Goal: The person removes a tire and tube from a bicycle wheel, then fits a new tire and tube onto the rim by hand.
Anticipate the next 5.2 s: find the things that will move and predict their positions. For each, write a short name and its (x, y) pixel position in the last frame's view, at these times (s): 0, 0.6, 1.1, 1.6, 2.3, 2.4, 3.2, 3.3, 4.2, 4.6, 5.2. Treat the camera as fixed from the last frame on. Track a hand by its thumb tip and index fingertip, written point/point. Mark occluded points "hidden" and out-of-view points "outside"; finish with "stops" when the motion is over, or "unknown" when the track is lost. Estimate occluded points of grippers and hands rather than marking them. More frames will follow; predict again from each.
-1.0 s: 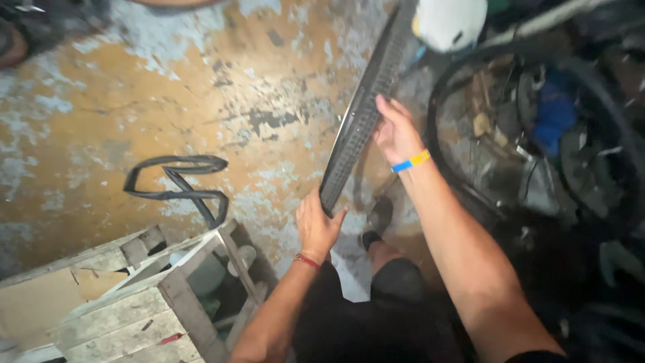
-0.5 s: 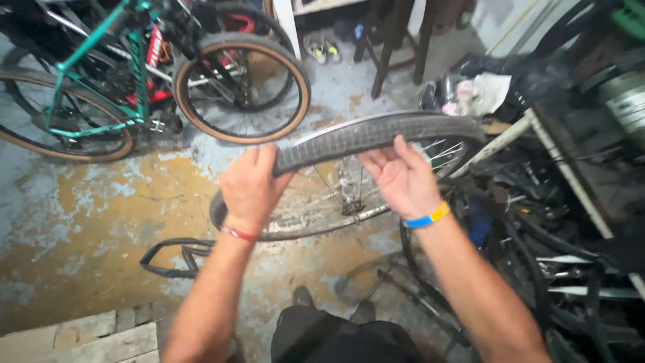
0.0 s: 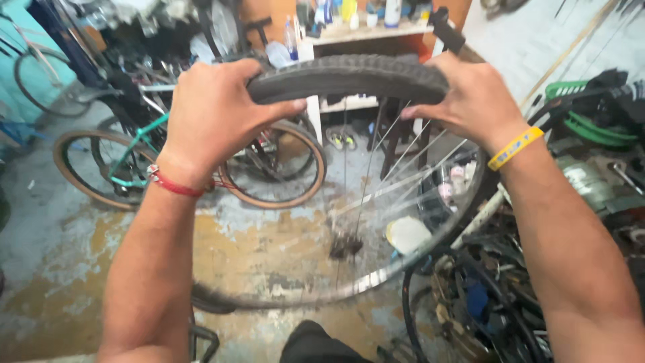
bicycle wheel with black tire: (338, 197) (298, 230) (266, 233) (266, 236) (262, 228) (263, 228) (271, 240) (273, 239) (290, 235) (295, 229) (297, 233)
left hand: (303, 110)/(243, 107) (289, 119)/(235, 100) (265, 100)/(204, 120) (297, 125)/(259, 93) (276, 127)/(236, 96) (285, 127)/(243, 96) (327, 126)/(275, 104) (302, 122)/(267, 96) (320, 108)/(291, 92) (336, 110)/(307, 95) (346, 101)/(310, 109)
right hand: (402, 119)/(424, 76) (326, 130)/(343, 109) (309, 121)/(327, 86) (295, 141)/(309, 108) (376, 130)/(388, 144) (379, 126)/(393, 144) (327, 125)/(338, 114) (335, 126)/(346, 120) (330, 112)/(347, 119) (342, 118)/(354, 92) (350, 98)/(363, 124)

